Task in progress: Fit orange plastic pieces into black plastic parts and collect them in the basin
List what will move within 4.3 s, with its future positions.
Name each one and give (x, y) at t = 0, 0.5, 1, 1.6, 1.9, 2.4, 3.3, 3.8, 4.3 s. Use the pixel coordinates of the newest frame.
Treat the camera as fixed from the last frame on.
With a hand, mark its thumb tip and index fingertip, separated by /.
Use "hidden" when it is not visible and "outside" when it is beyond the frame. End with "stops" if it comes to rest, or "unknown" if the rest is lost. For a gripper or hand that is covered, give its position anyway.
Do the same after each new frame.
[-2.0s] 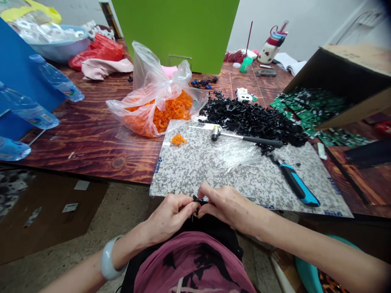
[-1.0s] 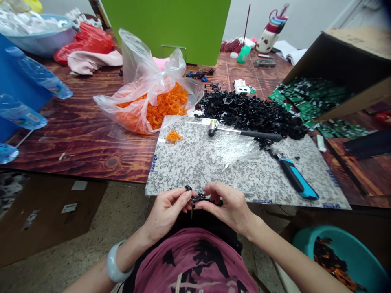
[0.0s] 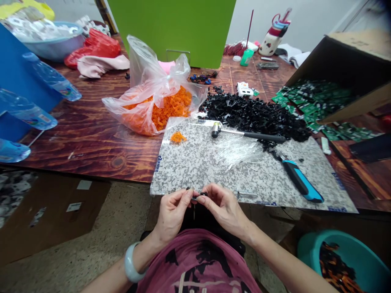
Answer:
black plastic part: (195, 196) (195, 190) (196, 188) (194, 189) (192, 188) (191, 187) (192, 186) (194, 190) (195, 187)
left hand: (194, 191)/(200, 197) (194, 189)/(198, 201) (195, 185)/(200, 193) (186, 184)/(197, 194) (181, 183)/(195, 192) (191, 186)/(196, 187) (190, 187)/(196, 195) (194, 194)/(196, 206) (193, 186)/(196, 197)
right hand: (199, 197)/(202, 201) (199, 191)/(200, 193) (203, 183)/(200, 188) (203, 182)/(199, 187) (202, 183)/(197, 187) (202, 187)/(198, 187) (199, 184)/(199, 187) (196, 188)/(202, 198) (198, 180)/(198, 192)

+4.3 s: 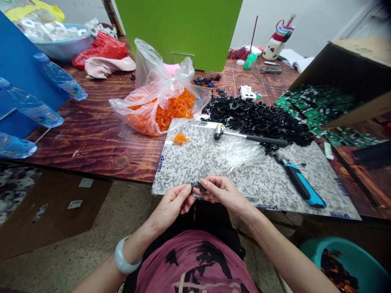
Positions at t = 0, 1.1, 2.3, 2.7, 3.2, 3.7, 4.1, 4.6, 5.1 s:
black plastic part: (197, 187) (180, 179) (177, 179) (179, 183) (183, 184) (189, 187) (191, 194) (193, 196) (194, 199)
orange plastic piece: hidden (179, 140) (194, 157) (183, 184) (186, 185) (189, 189) (192, 196) (193, 200) (193, 202)
left hand: (195, 186)/(198, 198) (177, 181)/(181, 191) (171, 182)/(179, 190) (181, 189)/(186, 196) (186, 191)/(189, 198) (187, 195)/(191, 202) (190, 201)/(195, 209) (191, 202)/(195, 213) (192, 205)/(199, 209)
right hand: (201, 181)/(199, 193) (179, 143)/(184, 151) (198, 155)/(202, 157) (191, 186)/(191, 187) (192, 186)/(194, 189) (194, 193)/(193, 183) (197, 197)/(195, 194) (197, 200)/(195, 198) (197, 204)/(196, 202)

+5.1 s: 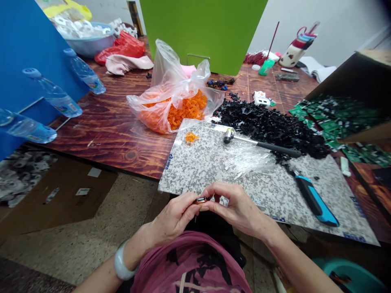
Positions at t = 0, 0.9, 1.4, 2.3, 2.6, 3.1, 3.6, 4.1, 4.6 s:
black plastic part: (200, 199) (198, 198) (197, 202) (198, 200) (194, 199) (191, 198) stops
orange plastic piece: (200, 203) (200, 201) (197, 206) (201, 201) (195, 199) (191, 198) stops
small mallet with black handle: (259, 144) (259, 144) (259, 144) (259, 144) (259, 144) (256, 142) (245, 196) (236, 226) (228, 230)
left hand: (199, 205)/(205, 210) (195, 206)/(197, 217) (196, 210)/(196, 224) (196, 207)/(200, 208) (191, 203)/(193, 209) (187, 200)/(190, 207) stops
right hand: (203, 205)/(203, 203) (202, 204)/(200, 200) (202, 206)/(202, 208) (211, 199)/(209, 194) (243, 136)/(241, 136) (241, 140)/(240, 139) (232, 183)/(226, 177) (221, 211)/(211, 204) (210, 210)/(201, 202)

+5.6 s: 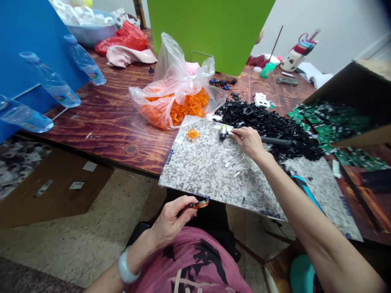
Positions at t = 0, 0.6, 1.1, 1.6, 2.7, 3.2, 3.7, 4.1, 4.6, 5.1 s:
black plastic part: (200, 203) (246, 231) hidden hidden hidden hidden hidden hidden hidden hidden
orange plastic piece: (200, 206) (244, 232) hidden hidden hidden hidden hidden hidden hidden hidden
black plastic part: hidden hidden hidden hidden (298, 151) (240, 182) (210, 184) (211, 184) stops
left hand: (193, 210)/(199, 204) (213, 222)/(218, 212) (210, 216)/(213, 214) (196, 214)/(200, 211) (203, 212)/(208, 212) (225, 189)/(228, 192) (210, 186)/(211, 186) (209, 186)/(214, 186) (211, 186)/(218, 195) (210, 187)/(217, 195)
right hand: (233, 134)/(230, 133) (246, 239)/(243, 233) (361, 237)/(352, 230) (284, 161)/(283, 162) (301, 147)/(302, 149) (251, 183)/(247, 180) (265, 174)/(263, 176) (262, 182)/(265, 191) (219, 198)/(212, 194) (218, 198)/(212, 196)

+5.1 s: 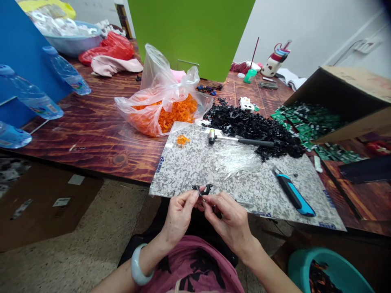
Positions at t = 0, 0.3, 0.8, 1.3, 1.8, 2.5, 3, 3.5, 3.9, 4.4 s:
black plastic part: (203, 190) (203, 190) (200, 192) (199, 198) (199, 205) (200, 202) (196, 193) (191, 194) (186, 226) (171, 183)
left hand: (200, 193)/(207, 200) (201, 193)/(205, 208) (199, 195)/(200, 209) (200, 204)/(199, 220) (200, 207)/(202, 217) (198, 203)/(202, 210) (193, 196)/(199, 198) (189, 198)/(195, 212) (183, 231)/(187, 244) (165, 182)/(172, 193)
right hand: (209, 204)/(202, 202) (208, 204)/(201, 204) (207, 200)/(207, 202) (218, 209)/(206, 209) (210, 213)/(216, 214) (208, 211)/(211, 207) (201, 200)/(201, 200) (198, 193)/(195, 194) (193, 230)/(188, 237) (181, 136)/(183, 138)

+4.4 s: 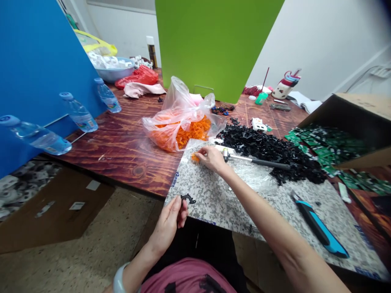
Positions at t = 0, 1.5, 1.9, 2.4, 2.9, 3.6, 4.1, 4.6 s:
black plastic part: (188, 199) (188, 197) (193, 196) (197, 200) (199, 203) (203, 216) (204, 219) (207, 220)
orange plastic piece: (195, 157) (207, 187) (206, 193) (199, 200) (198, 205) (202, 219) (203, 222) (206, 223)
left hand: (183, 197)/(188, 209) (186, 198)/(189, 205) (187, 199)/(195, 208) (200, 207)/(204, 214) (200, 210)/(203, 220) (203, 222)/(207, 231) (202, 227)/(204, 241) (203, 227)/(210, 232)
right hand: (197, 152)/(199, 155) (212, 183)/(210, 185) (211, 193)/(211, 193) (206, 202)/(204, 201) (209, 206)/(205, 198) (206, 218)/(203, 216) (207, 223)/(203, 221) (209, 230)/(206, 220)

